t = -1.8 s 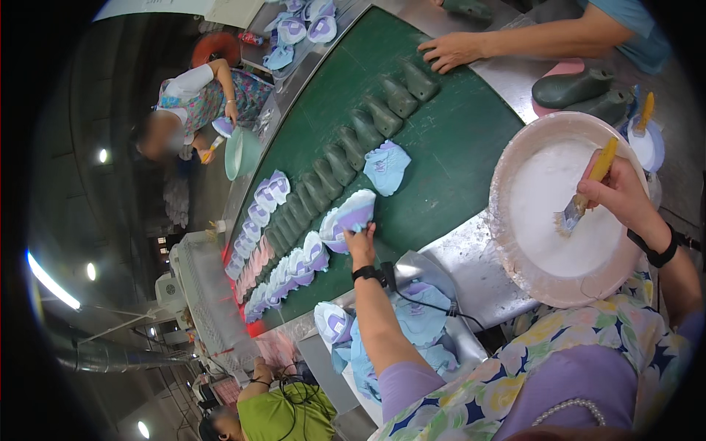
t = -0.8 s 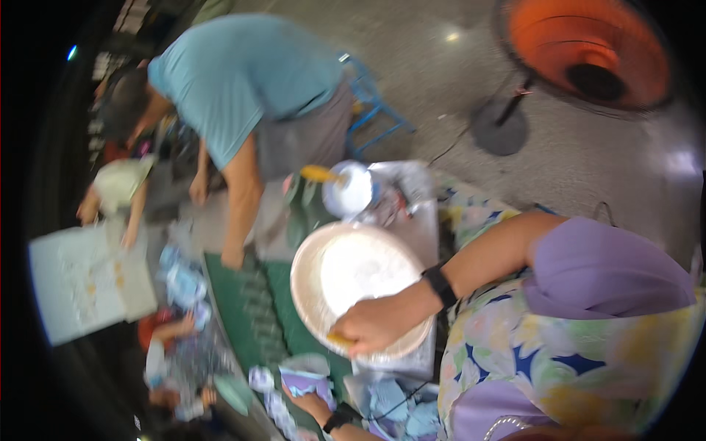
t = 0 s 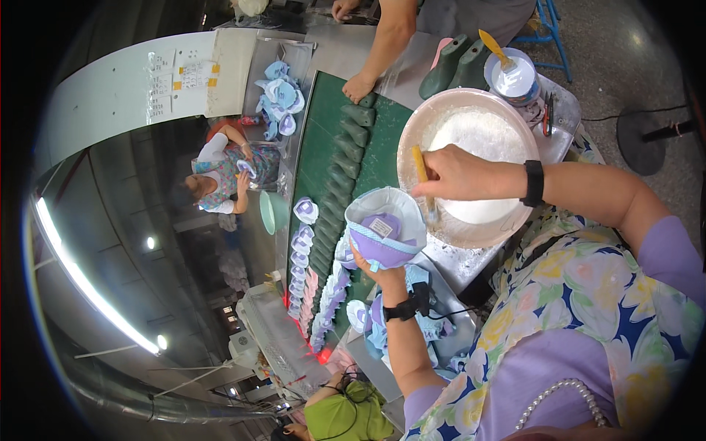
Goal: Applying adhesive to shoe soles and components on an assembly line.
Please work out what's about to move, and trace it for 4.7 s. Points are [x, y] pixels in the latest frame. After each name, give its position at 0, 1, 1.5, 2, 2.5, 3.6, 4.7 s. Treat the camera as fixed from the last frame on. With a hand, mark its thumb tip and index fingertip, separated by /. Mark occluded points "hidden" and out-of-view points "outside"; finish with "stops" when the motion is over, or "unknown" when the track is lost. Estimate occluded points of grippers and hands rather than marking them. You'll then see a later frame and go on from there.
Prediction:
yellow-handled glue brush: [425, 185] [436, 174] [438, 172] [424, 219] [427, 160] [435, 160] [438, 176]
blue and purple shoe upper: [386, 227] [393, 217] [399, 228] [426, 243] [429, 232] [388, 226] [373, 228]
left hand: [379, 235]/[360, 223] [400, 221]/[369, 209] [380, 226]/[370, 211] [418, 229]/[431, 219] [383, 239]/[397, 225] [415, 236]/[374, 206] [368, 239]/[351, 232]
right hand: [419, 192]/[434, 181] [427, 178]/[441, 178] [430, 189]/[436, 177] [426, 232]/[424, 223] [438, 186]/[444, 175] [450, 174]/[444, 166] [429, 183]/[439, 181]

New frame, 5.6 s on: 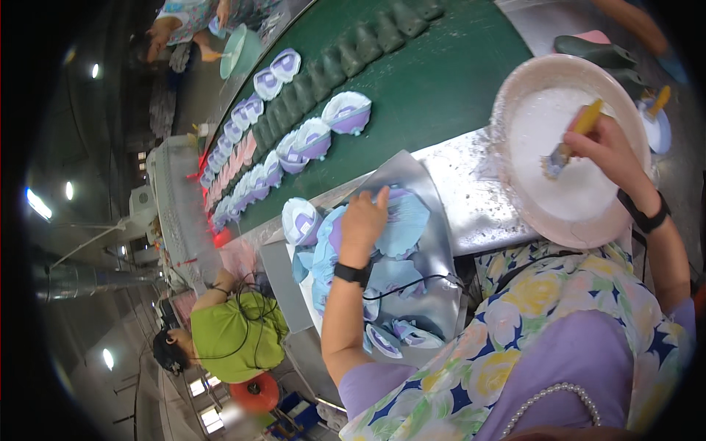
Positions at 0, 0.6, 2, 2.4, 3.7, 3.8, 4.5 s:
yellow-handled glue brush: [572, 138] [559, 145] [608, 126] [579, 182] [576, 134] [582, 127] [579, 129]
blue and purple shoe upper: [397, 220] [402, 191] [457, 161] [468, 189] [454, 155] [407, 135] [356, 104]
left hand: [384, 193]/[375, 184] [372, 182]/[367, 164] [445, 160]/[437, 129] [448, 177]/[472, 174] [427, 141]/[427, 122] [390, 140]/[384, 123] [344, 164]/[342, 153]
right hand: [566, 136]/[569, 138] [563, 172]/[561, 154] [604, 139]/[600, 131] [574, 205]/[576, 186] [570, 141]/[571, 132] [578, 138]/[576, 128] [575, 128]/[576, 129]

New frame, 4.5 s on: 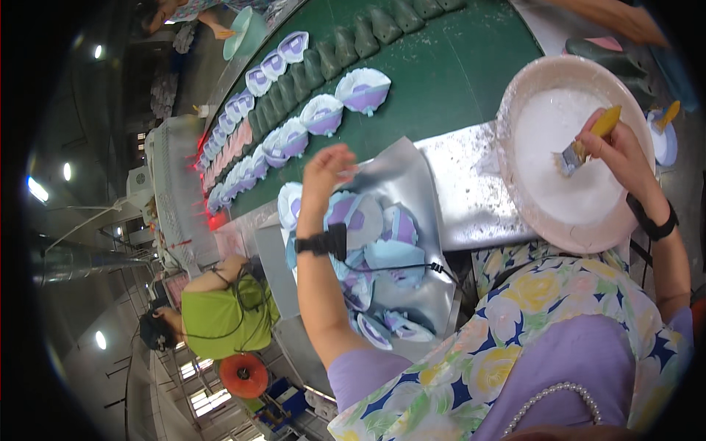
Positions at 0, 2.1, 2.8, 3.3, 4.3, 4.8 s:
yellow-handled glue brush: [588, 140] [603, 166] [598, 150] [598, 136] [549, 134] [524, 157]
blue and purple shoe upper: hidden [480, 184] [503, 199] [399, 104] [373, 86] [373, 86]
blue and purple shoe upper: hidden hidden hidden hidden [391, 212] [437, 213]
left hand: [347, 157]/[346, 145] [443, 149]/[480, 154] [473, 156]/[484, 147] [391, 119]/[391, 111] [389, 231]/[372, 205] [419, 230]/[435, 217]
right hand: [583, 139]/[585, 140] [593, 191]/[598, 169] [596, 174]/[597, 150] [593, 147]/[592, 140] [544, 148]/[552, 143] [527, 175]/[531, 163]

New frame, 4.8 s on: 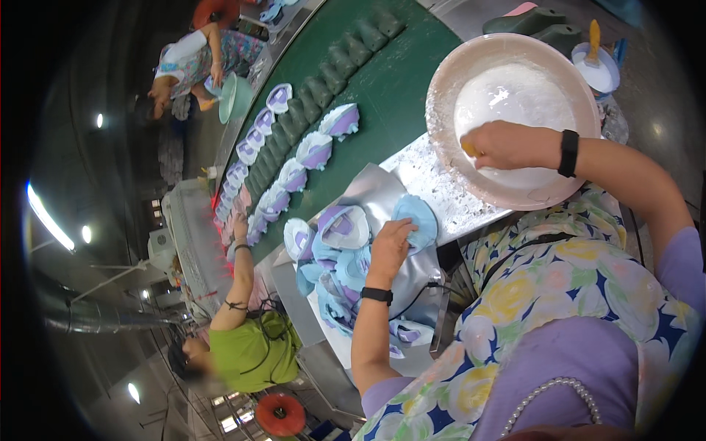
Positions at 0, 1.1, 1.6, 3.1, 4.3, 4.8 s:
yellow-handled glue brush: [470, 147] [497, 92] [494, 144] [515, 86] [506, 108] [503, 114]
blue and purple shoe upper: [415, 219] [417, 127] [443, 197] [377, 130] [347, 108] [347, 108]
left hand: [402, 238]/[412, 223] [407, 142]/[389, 116] [438, 180]/[427, 161] [371, 135]/[366, 127] [435, 251]/[429, 227] [412, 222]/[408, 204]
right hand: [477, 162]/[478, 149] [489, 103]/[494, 106] [488, 165]/[489, 148] [508, 94]/[512, 91] [503, 118]/[509, 112] [511, 136]/[510, 123]

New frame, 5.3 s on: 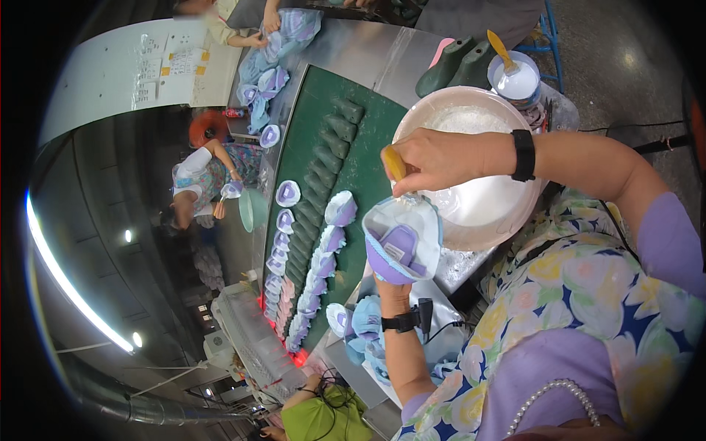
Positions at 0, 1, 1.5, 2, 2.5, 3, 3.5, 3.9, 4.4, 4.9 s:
yellow-handled glue brush: [397, 172] [431, 260] [423, 191] [418, 180] [468, 146] [466, 144] [475, 165] [473, 158] [473, 148] [463, 173]
blue and purple shoe upper: [402, 238] [441, 258] [419, 241] [409, 235] [356, 195] [350, 195] stops
blue and purple shoe upper: hidden hidden hidden hidden hidden hidden [401, 288] [406, 282] [403, 272] [377, 259]
left hand: [390, 245]/[382, 226] [407, 236]/[425, 223] [390, 242]/[406, 225] [384, 227]/[393, 211] [366, 206]/[359, 200] [361, 272]/[348, 268] [397, 318]/[391, 298] [399, 286]/[399, 272] [403, 294]/[396, 284] [361, 267]/[355, 258]
right hand: [401, 193]/[407, 177] [432, 262]/[426, 261] [433, 211]/[430, 196] [422, 199]/[420, 188] [467, 155]/[468, 149] [467, 148]/[465, 141] [476, 174]/[477, 166] [476, 170]/[476, 161] [474, 157]/[476, 150] [476, 186]/[471, 177]

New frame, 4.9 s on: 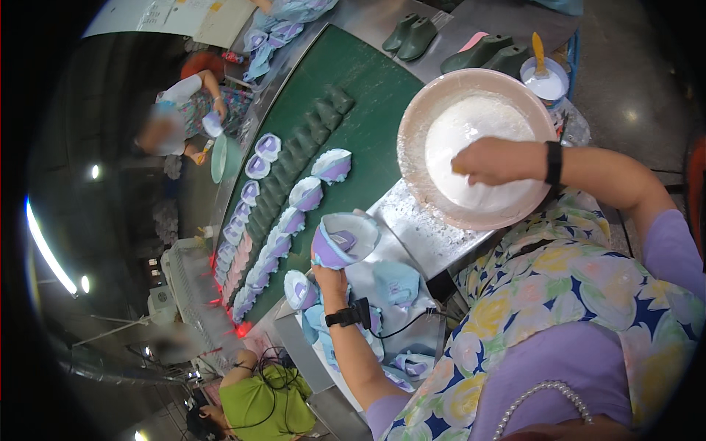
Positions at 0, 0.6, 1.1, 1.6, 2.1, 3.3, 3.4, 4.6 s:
yellow-handled glue brush: [459, 166] [437, 124] [446, 150] [435, 191] [450, 139] [472, 122] [475, 121] [464, 140]
blue and purple shoe upper: [344, 239] [402, 191] [383, 186] [444, 211] [441, 206] [353, 174] [354, 168] [340, 150]
blue and purple shoe upper: [395, 283] [395, 283] [395, 283] [395, 283] [395, 283] [395, 283] [395, 283] [407, 262]
left hand: [326, 245]/[321, 234] [391, 201]/[370, 179] [360, 200]/[343, 188] [412, 200]/[437, 192] [394, 208]/[407, 192] [355, 189]/[351, 184] [352, 182]/[347, 177] [418, 284]/[419, 262]
right hand: [470, 183]/[466, 172] [433, 141]/[438, 129] [439, 153]/[444, 158] [437, 214]/[432, 201] [464, 170]/[465, 159] [470, 131]/[472, 125] [472, 129]/[474, 123] [463, 151]/[468, 144]

